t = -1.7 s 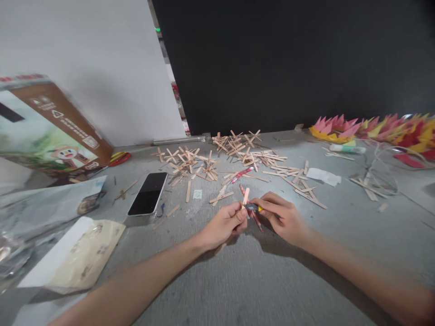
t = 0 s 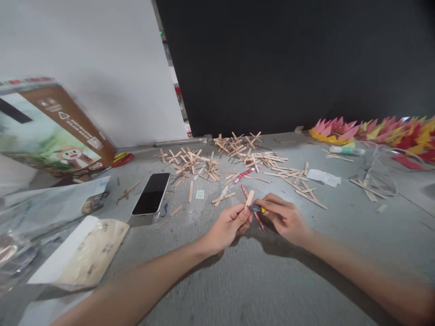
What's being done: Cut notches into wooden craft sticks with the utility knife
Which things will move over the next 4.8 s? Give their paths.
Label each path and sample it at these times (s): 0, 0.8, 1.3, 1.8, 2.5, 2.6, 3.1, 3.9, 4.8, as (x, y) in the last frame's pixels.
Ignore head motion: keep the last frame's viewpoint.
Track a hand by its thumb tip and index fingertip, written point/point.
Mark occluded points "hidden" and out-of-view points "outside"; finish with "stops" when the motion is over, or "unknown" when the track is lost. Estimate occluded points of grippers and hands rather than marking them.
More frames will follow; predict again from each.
yellow and black utility knife: (260, 209) (259, 207) (260, 209) (259, 209) (272, 205) (273, 204) (269, 197) (269, 201) (281, 191)
short wooden craft stick: (249, 200) (246, 198) (249, 201) (249, 198) (239, 190) (240, 192) (252, 202) (244, 204) (240, 209)
red patterned pencil: (253, 207) (253, 207) (253, 207) (253, 207) (253, 207) (253, 207) (253, 207) (253, 207) (257, 193)
left hand: (250, 209)/(248, 223) (248, 207)/(247, 221) (252, 211)/(249, 224) (248, 207)/(246, 222) (243, 198)/(243, 198) (243, 199)/(243, 195) (253, 209)/(248, 212) (242, 210)/(248, 204) (244, 214)/(246, 207)
right hand: (265, 211)/(251, 204) (265, 210)/(251, 202) (265, 210)/(250, 205) (265, 211)/(251, 203) (272, 209)/(260, 202) (272, 208)/(261, 201) (256, 202)/(260, 209) (268, 205)/(263, 199) (274, 194)/(276, 190)

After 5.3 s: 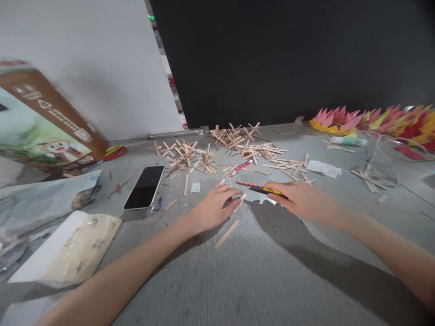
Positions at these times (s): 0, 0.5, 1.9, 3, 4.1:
yellow and black utility knife: (273, 192) (265, 202) (257, 205) (257, 206) (251, 202)
left hand: (242, 203)/(247, 196) (245, 217)/(247, 200) stops
right hand: (271, 196)/(264, 195) (262, 206)/(262, 208) (258, 209)/(265, 208) (257, 209)/(265, 210) (262, 206)/(265, 211)

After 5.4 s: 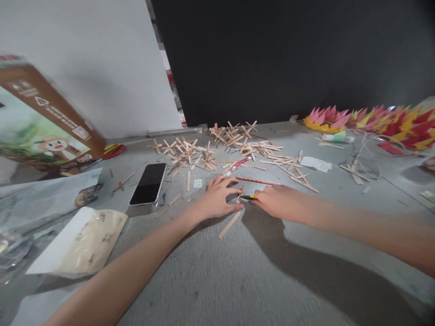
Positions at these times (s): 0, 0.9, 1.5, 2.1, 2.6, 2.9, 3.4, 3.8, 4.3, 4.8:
yellow and black utility knife: (252, 197) (255, 201) (252, 199) (252, 198) (262, 185) (255, 178) (271, 164) (261, 172) (255, 173) (254, 175)
short wooden craft stick: (239, 198) (239, 198) (239, 198) (239, 195) (235, 186) (243, 183) (248, 173) (238, 174) stops
left hand: (245, 208)/(244, 195) (246, 208)/(244, 195) (245, 208)/(244, 195) (246, 207)/(245, 187) (241, 197)/(240, 178) (249, 195)/(247, 175) (259, 179)/(245, 163) (243, 172)/(232, 162) (248, 176)/(238, 163) (248, 175)/(240, 163)
right hand: (257, 202)/(261, 204) (256, 205)/(262, 205) (259, 203)/(263, 206) (255, 202)/(261, 207) (251, 192)/(257, 196) (241, 187)/(246, 190) (258, 168)/(261, 174) (260, 175)/(251, 167) (261, 173)/(251, 172) (261, 173)/(250, 172)

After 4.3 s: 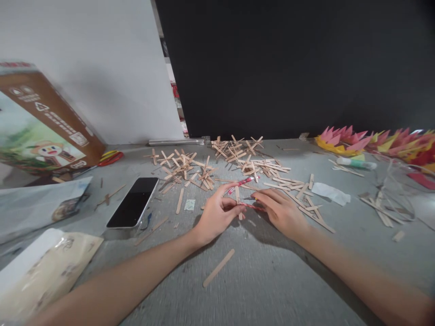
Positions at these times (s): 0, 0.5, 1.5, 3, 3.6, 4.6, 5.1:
yellow and black utility knife: (256, 200) (255, 203) (256, 203) (254, 205) (260, 210) (251, 218) (246, 212)
short wooden craft stick: (238, 200) (239, 202) (240, 205) (241, 205) (242, 204) (236, 188) (230, 195)
left hand: (248, 206)/(238, 186) (246, 206)/(239, 186) (248, 208)/(240, 190) (249, 209)/(243, 191) (237, 196)/(230, 196) (233, 200)/(233, 206) (231, 207)/(229, 214)
right hand: (264, 202)/(251, 199) (264, 202)/(251, 199) (262, 203)/(250, 200) (259, 205)/(248, 202) (251, 213)/(250, 208) (253, 221)/(244, 204) (253, 220)/(242, 202)

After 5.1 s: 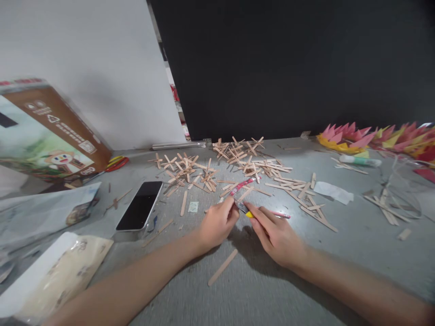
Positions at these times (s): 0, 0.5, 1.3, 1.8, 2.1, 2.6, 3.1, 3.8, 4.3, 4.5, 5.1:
yellow and black utility knife: (248, 213) (250, 214) (250, 215) (250, 213) (250, 212) (250, 212) (250, 212) (249, 211) (249, 210) (250, 213) (269, 196)
short wooden craft stick: (232, 197) (235, 198) (236, 199) (236, 198) (235, 196) (235, 195) (236, 196) (235, 195) (236, 195) (237, 190) (248, 206)
left hand: (233, 209)/(232, 215) (233, 206)/(232, 217) (236, 208)/(234, 217) (235, 206)/(235, 214) (234, 205)/(235, 212) (233, 204)/(235, 211) (234, 205)/(236, 214) (233, 204)/(236, 211) (234, 205)/(237, 210) (232, 201)/(234, 206) (245, 209)/(235, 222)
right hand: (255, 221)/(243, 203) (255, 225)/(244, 205) (256, 222)/(243, 204) (256, 221)/(244, 202) (255, 221)/(244, 202) (255, 221)/(244, 201) (255, 220)/(244, 201) (254, 220)/(243, 202) (255, 219)/(243, 201) (255, 222)/(242, 205) (256, 200)/(257, 200)

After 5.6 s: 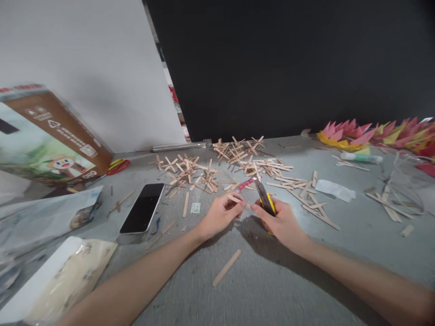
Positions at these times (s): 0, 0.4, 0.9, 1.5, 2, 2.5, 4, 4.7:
yellow and black utility knife: (267, 201) (268, 201) (266, 202) (266, 201) (256, 202) stops
left hand: (246, 202)/(241, 208) (238, 193)/(235, 204) (250, 206)/(247, 206) (242, 197)/(237, 186) (241, 201)/(239, 188) (242, 203)/(239, 183) (245, 207)/(246, 189) (241, 198)/(248, 199)
right hand: (254, 206)/(260, 212) (253, 204)/(262, 214) (252, 204)/(260, 213) (263, 204)/(255, 196) (259, 207)/(249, 201) (259, 207)/(249, 202) (262, 209)/(251, 205) (258, 207)/(250, 203)

